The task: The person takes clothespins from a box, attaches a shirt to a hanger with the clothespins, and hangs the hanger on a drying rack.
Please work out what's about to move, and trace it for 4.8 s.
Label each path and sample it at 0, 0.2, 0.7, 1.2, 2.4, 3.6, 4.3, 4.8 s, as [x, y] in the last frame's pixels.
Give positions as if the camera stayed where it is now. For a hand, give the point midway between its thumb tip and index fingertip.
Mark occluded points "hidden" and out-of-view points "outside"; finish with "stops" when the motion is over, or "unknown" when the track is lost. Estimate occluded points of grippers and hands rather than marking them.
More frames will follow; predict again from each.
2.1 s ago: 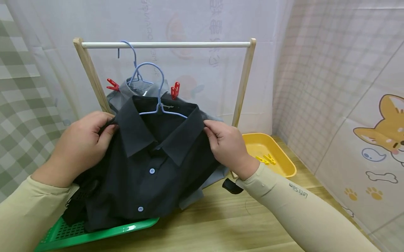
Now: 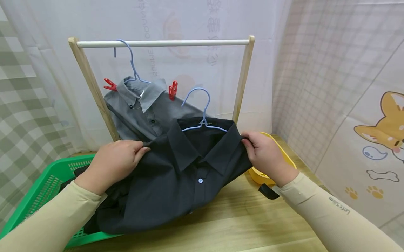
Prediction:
right hand: [246, 140] [245, 141] [244, 142] [268, 132] [267, 175] [266, 176] [270, 175] [270, 174]

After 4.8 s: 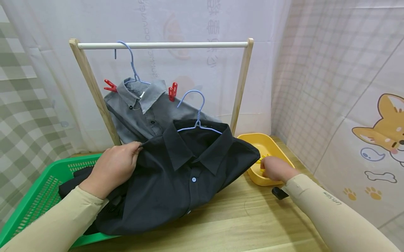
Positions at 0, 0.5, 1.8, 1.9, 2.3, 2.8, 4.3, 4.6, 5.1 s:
light blue hanger: [198, 122] [199, 122] [199, 122] [199, 122] [203, 120] [207, 114] [208, 105] [197, 121] [194, 120]
yellow clothespin: hidden [264, 153] [236, 127] [233, 124] [198, 130] [163, 133] [153, 135] [149, 134] [147, 134]
right hand: [269, 174] [268, 159] [241, 130] [239, 128] [204, 136] [168, 138] [172, 130] [230, 108] [265, 122]

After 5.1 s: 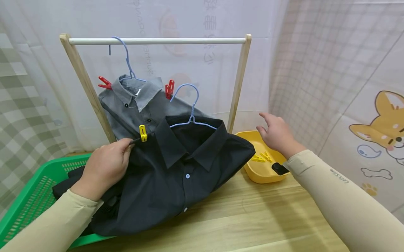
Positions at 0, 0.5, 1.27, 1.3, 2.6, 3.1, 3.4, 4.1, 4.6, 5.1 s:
yellow clothespin: [258, 158] [258, 158] [257, 159] [257, 159] [263, 151] [259, 144] [257, 138] [250, 124] [243, 124] [237, 129]
right hand: [263, 120] [261, 147] [263, 168] [263, 168] [267, 159] [265, 149] [260, 140] [252, 120] [249, 118] [245, 122]

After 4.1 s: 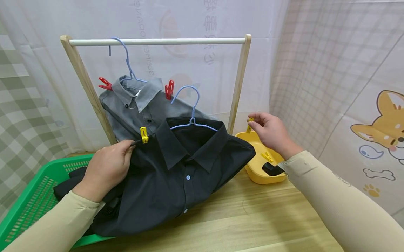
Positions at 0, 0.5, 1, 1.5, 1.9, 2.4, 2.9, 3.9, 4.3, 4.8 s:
yellow clothespin: [250, 125] [243, 125] [237, 130] [234, 133] [232, 135] [231, 133] [233, 133] [237, 133] stops
left hand: [136, 151] [136, 151] [136, 150] [135, 151] [134, 152] [135, 152] [135, 151] [118, 142] [98, 150] [96, 155]
right hand: [253, 120] [249, 119] [245, 122] [241, 127] [239, 129] [238, 126] [236, 146] [240, 144] stops

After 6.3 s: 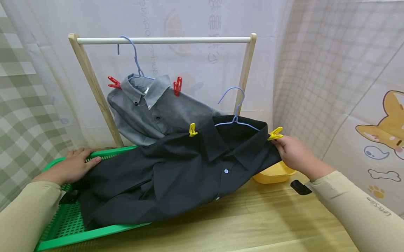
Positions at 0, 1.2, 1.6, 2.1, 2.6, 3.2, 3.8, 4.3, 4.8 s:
black button-up shirt: [193, 170] [204, 173] [210, 173] [217, 178] [215, 178] [214, 178] [210, 179] stops
light blue hanger: [235, 118] [255, 115] [260, 115] [264, 116] [263, 116] [260, 116] [257, 117] [255, 117] [254, 117]
yellow clothespin: [193, 130] [217, 128] [223, 128] [227, 127] [225, 128] [223, 127] [221, 127] [219, 127] [217, 127]
yellow clothespin: [275, 134] [300, 131] [307, 130] [310, 132] [309, 133] [306, 134] [303, 136] stops
left hand: [100, 154] [91, 155] unknown
right hand: [276, 143] [310, 141] [319, 141] [322, 143] [320, 144] [316, 145] [312, 146] stops

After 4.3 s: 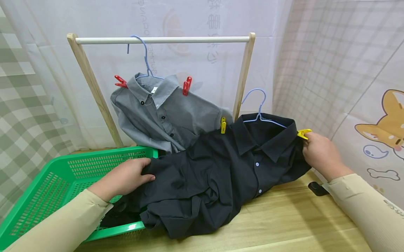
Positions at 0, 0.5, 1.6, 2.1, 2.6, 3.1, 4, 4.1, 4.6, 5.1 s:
black button-up shirt: [218, 176] [219, 176] [225, 174] stops
yellow clothespin: [304, 134] [303, 134] [303, 135] [303, 135] [304, 135] [306, 136] [305, 138] [305, 137] [300, 142] [298, 147]
left hand: [156, 177] [164, 163] [178, 156] [164, 167] [188, 158] [147, 120] [100, 99] [104, 102] [119, 116] [119, 118]
right hand: [313, 143] [313, 142] [313, 143] [312, 142] [313, 143] [315, 144] [314, 147] [313, 147] [308, 151] [304, 156]

